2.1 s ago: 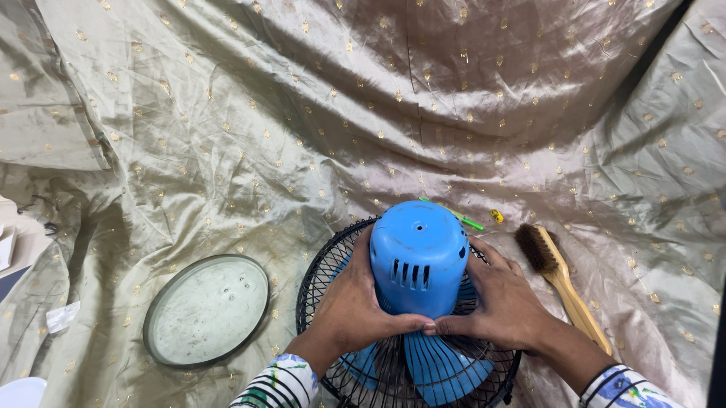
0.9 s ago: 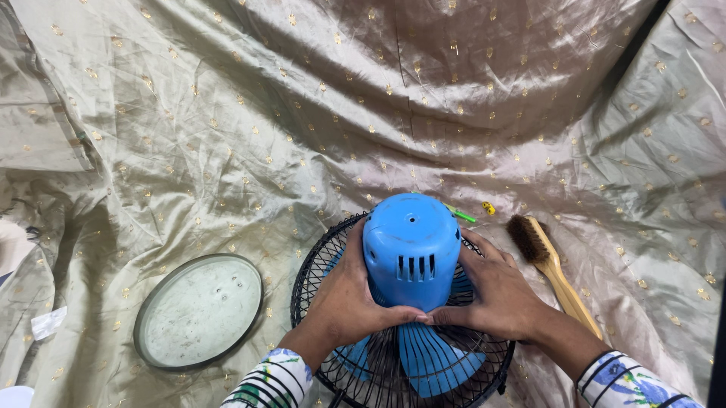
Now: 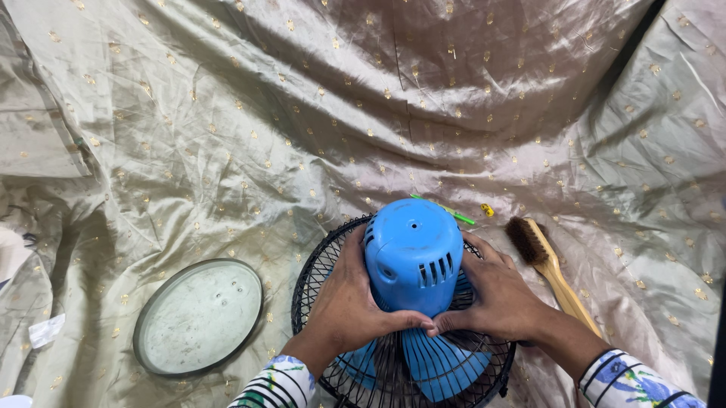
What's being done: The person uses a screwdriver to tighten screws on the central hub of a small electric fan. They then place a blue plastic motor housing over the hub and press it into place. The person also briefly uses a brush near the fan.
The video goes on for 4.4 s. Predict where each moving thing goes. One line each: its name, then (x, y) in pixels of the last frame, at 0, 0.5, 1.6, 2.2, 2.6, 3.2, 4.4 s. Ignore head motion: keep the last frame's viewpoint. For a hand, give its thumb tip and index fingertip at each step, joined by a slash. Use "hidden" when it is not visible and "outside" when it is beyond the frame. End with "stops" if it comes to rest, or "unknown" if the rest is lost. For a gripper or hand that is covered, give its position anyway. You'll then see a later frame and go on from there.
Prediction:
right hand: (433, 334)/(437, 247) (431, 334)/(437, 238) (428, 335)/(443, 231) (425, 335)/(442, 234) stops

